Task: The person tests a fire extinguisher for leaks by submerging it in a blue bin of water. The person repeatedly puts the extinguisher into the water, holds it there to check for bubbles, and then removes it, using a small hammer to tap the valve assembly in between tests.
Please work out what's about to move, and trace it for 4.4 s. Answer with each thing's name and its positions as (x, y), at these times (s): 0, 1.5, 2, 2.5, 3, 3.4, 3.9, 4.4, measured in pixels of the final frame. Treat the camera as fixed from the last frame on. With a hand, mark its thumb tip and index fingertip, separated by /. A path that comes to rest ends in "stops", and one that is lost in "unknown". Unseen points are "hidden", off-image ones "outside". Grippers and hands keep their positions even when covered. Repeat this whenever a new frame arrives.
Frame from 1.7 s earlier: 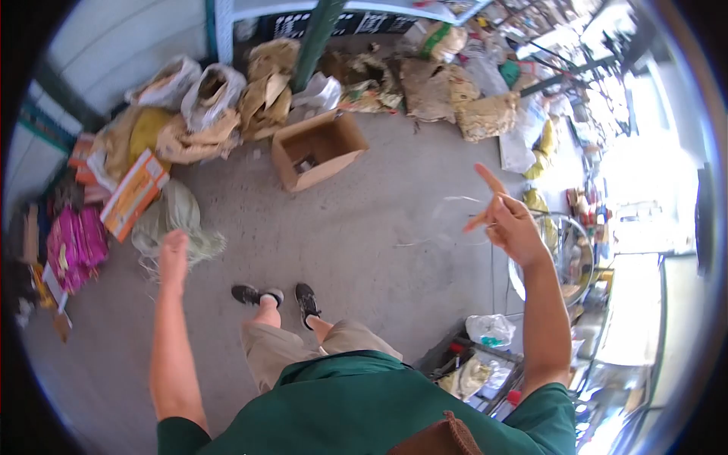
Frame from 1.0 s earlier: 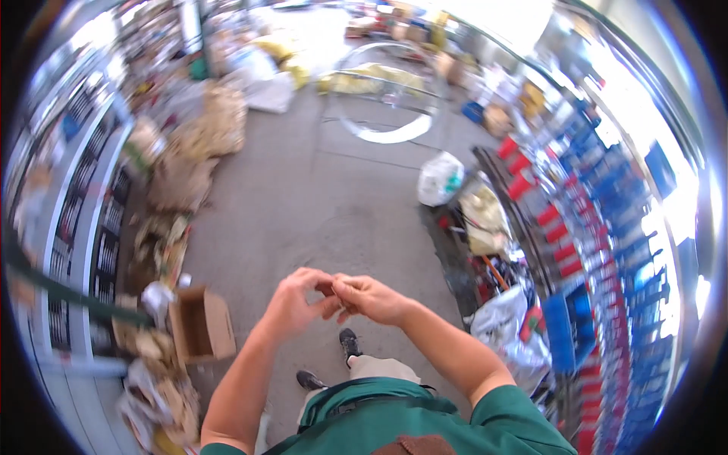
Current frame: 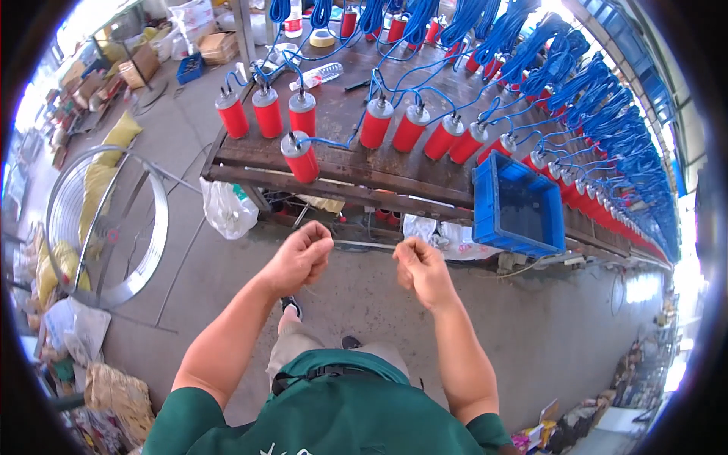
thin pale string: (364, 243) (320, 172) (305, 183) (309, 177) (303, 177) (308, 172) (311, 168) (312, 164)
left hand: (332, 241)/(328, 243) (291, 185)/(289, 189) (304, 185)/(308, 189) (307, 198)/(306, 201) (286, 169)/(283, 175) (293, 163)/(280, 171) (289, 156)/(277, 156) (251, 143)/(257, 132)
right hand: (402, 245)/(398, 258) (323, 170)/(328, 175) (302, 218)/(306, 220) (303, 182)/(309, 183) (331, 170)/(329, 176) (332, 169)/(334, 176) (339, 174)/(341, 178) (398, 225)/(410, 217)

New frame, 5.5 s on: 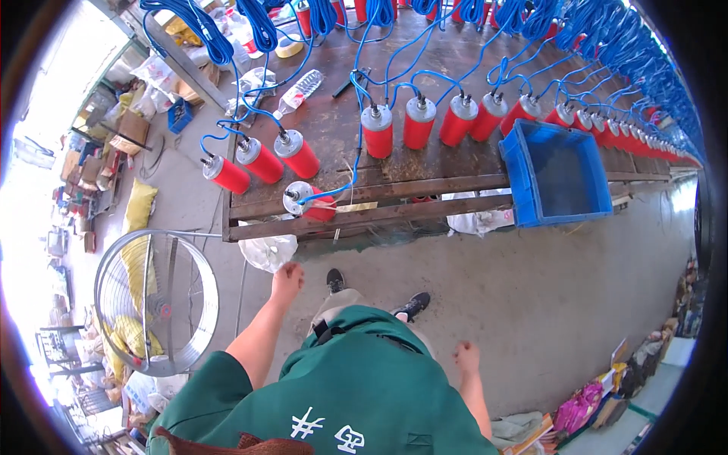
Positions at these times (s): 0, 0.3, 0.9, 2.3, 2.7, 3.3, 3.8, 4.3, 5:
thin pale string: (322, 201) (309, 215) (316, 209) (323, 232) (323, 222) (310, 219) (314, 219) (320, 219) (311, 212)
left hand: (301, 266)/(301, 264) (287, 226)/(299, 228) (315, 220)/(325, 220) (322, 221)/(324, 222) (323, 225)/(330, 231) (324, 228)/(332, 227) (324, 232)/(324, 224) (330, 231)/(331, 228) (307, 229)/(308, 228)
right hand: (458, 342)/(457, 342) (393, 253)/(389, 241) (338, 214)/(331, 197) (342, 246)/(342, 241) (341, 222)/(346, 220) (330, 222)/(326, 212) (327, 226)/(331, 221) (339, 221)/(341, 216) (354, 190)/(352, 191)

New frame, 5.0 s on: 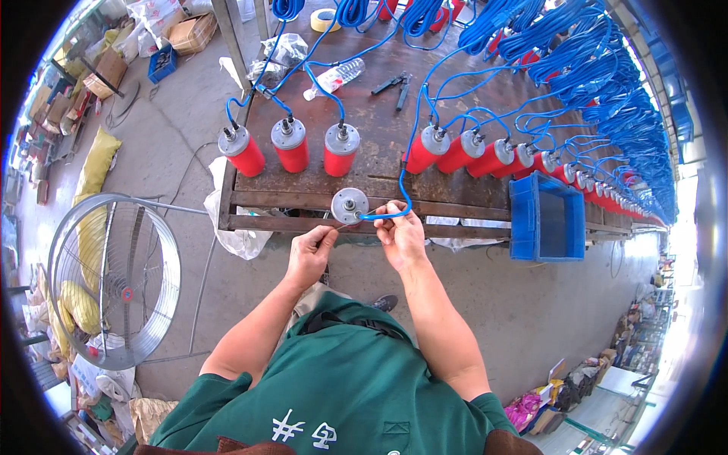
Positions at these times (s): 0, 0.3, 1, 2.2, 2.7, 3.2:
red cylinder with blue cable: (428, 149) (428, 149) (428, 149) (399, 140) (403, 140) (397, 137)
thin pale string: (355, 221) (367, 211) (367, 211) hidden hidden hidden
left hand: (337, 234)/(336, 233) (307, 251)/(300, 240) (389, 246)/(382, 231) (389, 129)/(375, 121) (396, 123)/(375, 119) (400, 116)/(356, 108)
right hand: (394, 203)/(391, 203) (421, 253)/(421, 249) (438, 363)/(437, 361) (514, 314)/(510, 313) (499, 343)/(496, 344) (514, 321)/(511, 321)

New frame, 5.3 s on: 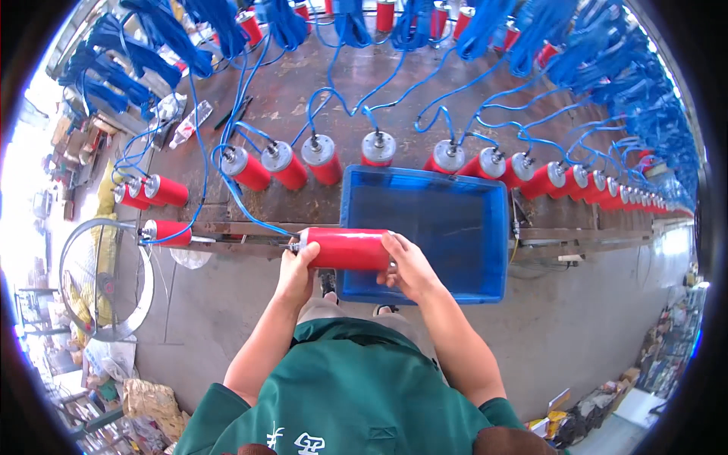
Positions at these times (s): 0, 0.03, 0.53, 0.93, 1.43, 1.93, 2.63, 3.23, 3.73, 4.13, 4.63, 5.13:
red cylinder with blue cable: (345, 249) (346, 245) (342, 233) (335, 233) (348, 233) (341, 231) (337, 229) (339, 231) (339, 231) (338, 230) (345, 232) (348, 232)
metal tube with T-handle: (522, 209) (522, 209) (522, 209) (512, 209) (533, 227) (417, 236) (409, 249) (408, 250) (407, 251) (405, 250) (408, 254) (410, 254)
left hand: (317, 245)/(318, 229) (317, 238)/(320, 227) (309, 220)/(320, 218) (303, 220)/(315, 217) (314, 219)/(325, 217) (306, 218)/(319, 216) (301, 214)/(317, 214) (303, 214)/(320, 214) (303, 215)/(320, 215) (302, 214)/(319, 213) (305, 215)/(322, 214) (310, 214)/(327, 213)
right hand: (386, 234)/(377, 237) (387, 228)/(377, 234) (519, 226)/(517, 227) (517, 219)/(524, 217) (547, 239)/(547, 231) (441, 242)/(440, 237) (432, 252)/(431, 246) (436, 244)/(430, 262) (436, 241)/(431, 265) (429, 246)/(425, 263) (431, 243)/(422, 239) (422, 255)/(421, 269)

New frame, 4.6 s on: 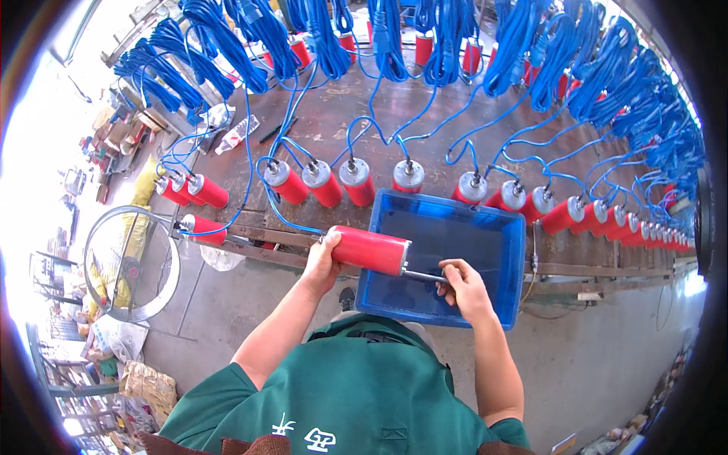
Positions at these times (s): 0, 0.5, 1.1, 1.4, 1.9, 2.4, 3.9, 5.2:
left hand: (333, 230)/(349, 232) (337, 230)/(353, 232) (331, 230)/(346, 231) (331, 230)/(346, 231) (330, 233)/(344, 231) (333, 227)/(348, 230) (246, 197)/(253, 193) (374, 271)/(392, 238)
right hand: (447, 267)/(440, 264) (439, 278)/(437, 292) (436, 274)/(439, 261) (435, 267)/(425, 270) (434, 265)/(430, 289) (434, 278)/(437, 256) (389, 270)/(385, 230) (540, 236)/(542, 234)

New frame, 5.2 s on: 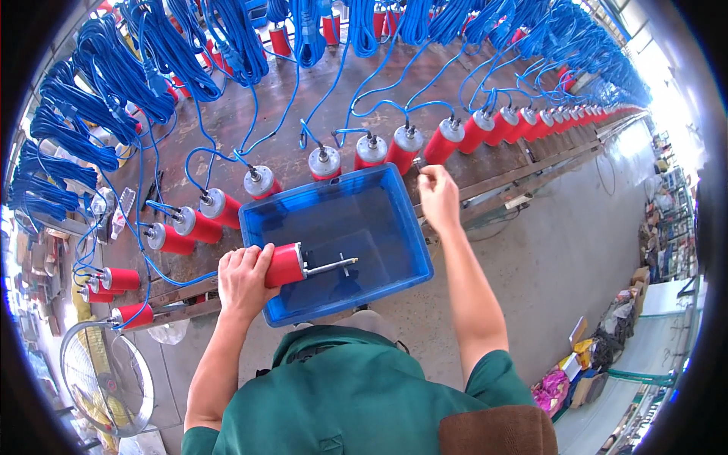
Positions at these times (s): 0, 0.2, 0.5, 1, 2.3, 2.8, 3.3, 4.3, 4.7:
red cylinder with blue cable: (271, 267) (269, 265) (264, 265) (256, 261) hidden (258, 266) (254, 269) (321, 247) (322, 247)
metal tube with T-handle: (331, 267) (330, 262) (323, 255) (309, 243) hidden (313, 255) (308, 256) (370, 244) (376, 246)
hammer-shaped air nozzle with hose: (420, 168) (420, 168) (424, 188) (431, 194) (303, 274) (302, 274) (309, 280) (484, 253) (453, 210)
left hand: (274, 283)/(271, 246) (274, 282)/(267, 245) (270, 280)/(259, 244) (264, 276)/(245, 241) unknown
right hand: (423, 175)/(426, 172) (427, 194)/(435, 188) (432, 205)/(440, 194) (435, 209)/(439, 204) (342, 226)/(336, 230) (343, 231)/(338, 238) (335, 231)/(331, 240) (472, 263)/(474, 268) (458, 223)/(460, 217)

